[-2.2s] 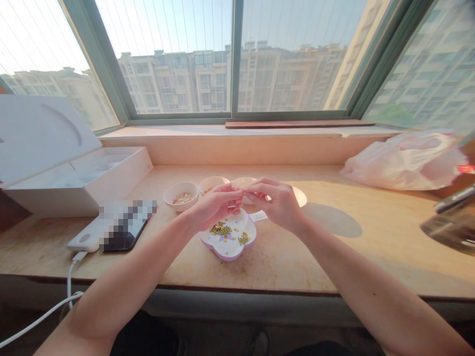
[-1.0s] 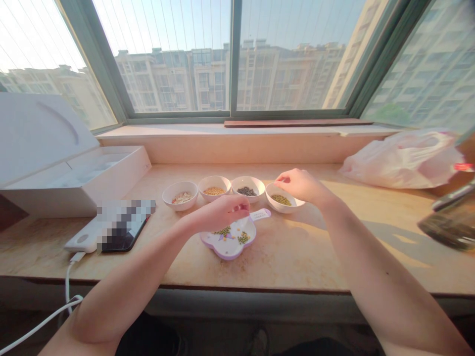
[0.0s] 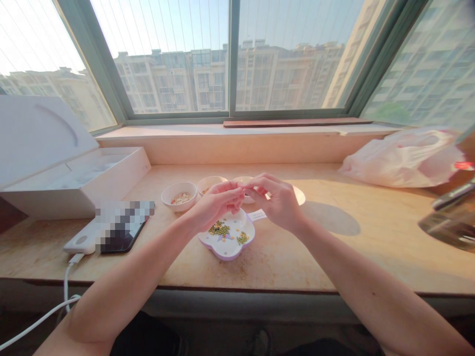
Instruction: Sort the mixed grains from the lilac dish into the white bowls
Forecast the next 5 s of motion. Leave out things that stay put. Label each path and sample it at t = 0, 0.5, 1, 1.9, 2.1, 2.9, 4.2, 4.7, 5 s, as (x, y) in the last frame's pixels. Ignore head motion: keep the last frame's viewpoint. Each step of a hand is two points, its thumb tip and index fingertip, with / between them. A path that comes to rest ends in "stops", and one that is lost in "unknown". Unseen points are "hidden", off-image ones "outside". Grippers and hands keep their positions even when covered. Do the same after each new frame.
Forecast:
pinch of green mung beans: (244, 189) (270, 178) (273, 182) hidden hidden hidden hidden hidden hidden
left hand: (247, 192)/(243, 198) (240, 230)/(244, 217) (238, 218)/(236, 212) (236, 198)/(232, 208) (241, 190)/(240, 199) (213, 184)/(213, 192) (223, 190)/(228, 198) (220, 190)/(223, 199) (216, 210)/(212, 218)
right hand: (247, 190)/(242, 192) (271, 182)/(272, 185) (273, 184)/(274, 187) (273, 183)/(275, 188) (260, 181)/(259, 184) (224, 241)/(218, 231) (229, 219)/(219, 224) stops

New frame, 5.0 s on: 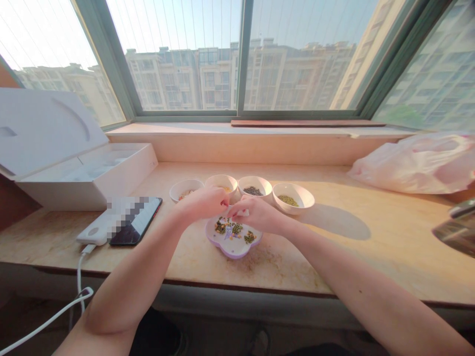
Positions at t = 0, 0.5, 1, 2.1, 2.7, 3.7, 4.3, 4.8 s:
small black bean: (228, 216) (232, 206) (257, 178) hidden hidden hidden hidden hidden
left hand: (223, 208)/(219, 216) (218, 231)/(222, 231) (222, 226)/(219, 232) (252, 193)/(241, 198) (232, 221)/(238, 227) (238, 218)/(243, 227) (243, 198)/(247, 203) (235, 208)/(237, 214)
right hand: (235, 219)/(227, 223) (239, 210)/(233, 211) (259, 181)/(256, 177) (245, 194)/(241, 192) (256, 184)/(253, 187) (257, 187)/(255, 184) (243, 199)/(247, 210) (249, 191)/(248, 194)

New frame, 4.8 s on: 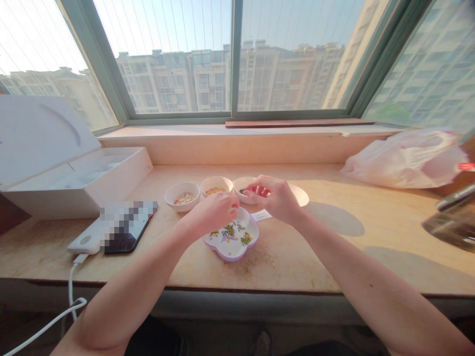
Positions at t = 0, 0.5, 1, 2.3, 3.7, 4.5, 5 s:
pinch of green mung beans: (244, 192) (272, 178) (280, 185) hidden hidden hidden hidden
pinch of green mung beans: hidden hidden hidden hidden (247, 211) (241, 193) (246, 190)
left hand: (231, 210)/(234, 216) (231, 230)/(233, 236) (232, 223)/(238, 231) (234, 206)/(240, 209) (238, 214)/(244, 220) (248, 194)/(239, 191) (235, 204)/(240, 206)
right hand: (244, 192)/(244, 195) (275, 178)/(273, 181) (285, 191)/(281, 191) (247, 189)/(244, 191) (280, 186)/(281, 190) (243, 196)/(238, 195) (248, 190)/(242, 192)

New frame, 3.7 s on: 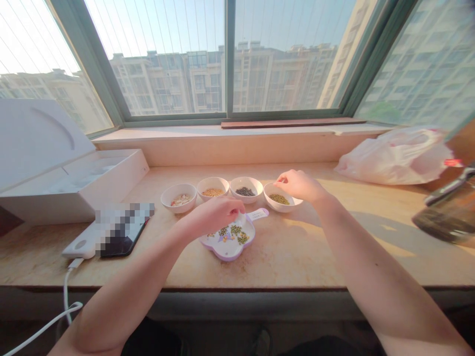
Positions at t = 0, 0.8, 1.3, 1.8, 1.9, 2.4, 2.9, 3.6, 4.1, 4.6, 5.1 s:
pinch of green mung beans: (243, 211) (237, 193) (241, 190) (247, 184) (247, 183) (250, 180) (278, 183) hidden hidden hidden hidden
pinch of green mung beans: hidden hidden hidden hidden hidden hidden (245, 213) (242, 195) (238, 195) (248, 186) (248, 185)
left hand: (235, 214)/(241, 220) (244, 194)/(235, 191) (232, 204)/(237, 207) (234, 228)/(234, 236) (233, 227)/(234, 236) unknown
right hand: (276, 185)/(277, 189) (239, 196)/(234, 196) (243, 190)/(238, 192) (247, 186)/(243, 187) (247, 185)/(244, 187) (251, 180)/(249, 183) (280, 187)/(279, 190) (243, 197)/(242, 203) (238, 196)/(240, 203) (250, 189)/(242, 189) (249, 189)/(244, 190)

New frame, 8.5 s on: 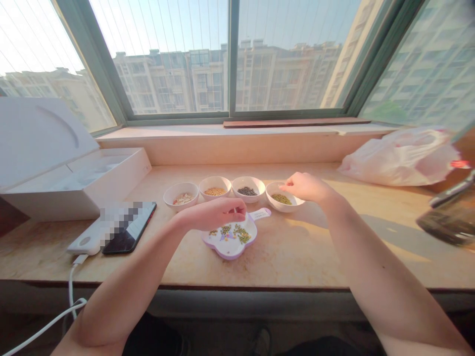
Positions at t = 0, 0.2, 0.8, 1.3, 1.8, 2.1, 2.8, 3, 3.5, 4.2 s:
pinch of green mung beans: (244, 214) (243, 202) (242, 194) (248, 184) (245, 189) (246, 187) (275, 182) hidden hidden hidden
left hand: (245, 219)/(238, 224) (246, 205)/(238, 210) (243, 194)/(240, 199) (235, 216)/(242, 221) (236, 225)/(237, 235) (238, 226)/(242, 235) (244, 208)/(250, 211) (250, 201)/(250, 196) (244, 191)/(240, 184) (248, 238)/(244, 235)

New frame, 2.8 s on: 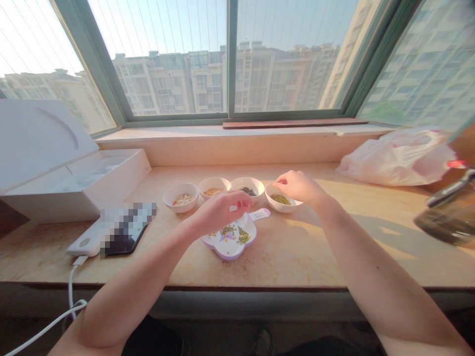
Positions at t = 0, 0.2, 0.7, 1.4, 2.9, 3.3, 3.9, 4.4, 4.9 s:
pinch of green mung beans: hidden hidden hidden hidden (239, 201) (239, 193) (243, 190) (249, 185) (264, 174)
left hand: (243, 208)/(250, 211) (250, 202)/(249, 197) (244, 192)/(240, 185) (247, 238)/(243, 236) (241, 206)/(237, 202) (244, 195)/(233, 191) (231, 216)/(235, 221) (229, 228)/(231, 237) (230, 225)/(232, 235)
right hand: (274, 186)/(278, 192) (258, 179)/(256, 184) (239, 195)/(236, 195) (269, 174)/(268, 177) (262, 179)/(260, 180) (239, 197)/(235, 194) (246, 191)/(241, 191) (248, 188)/(246, 190) (267, 174)/(266, 179)

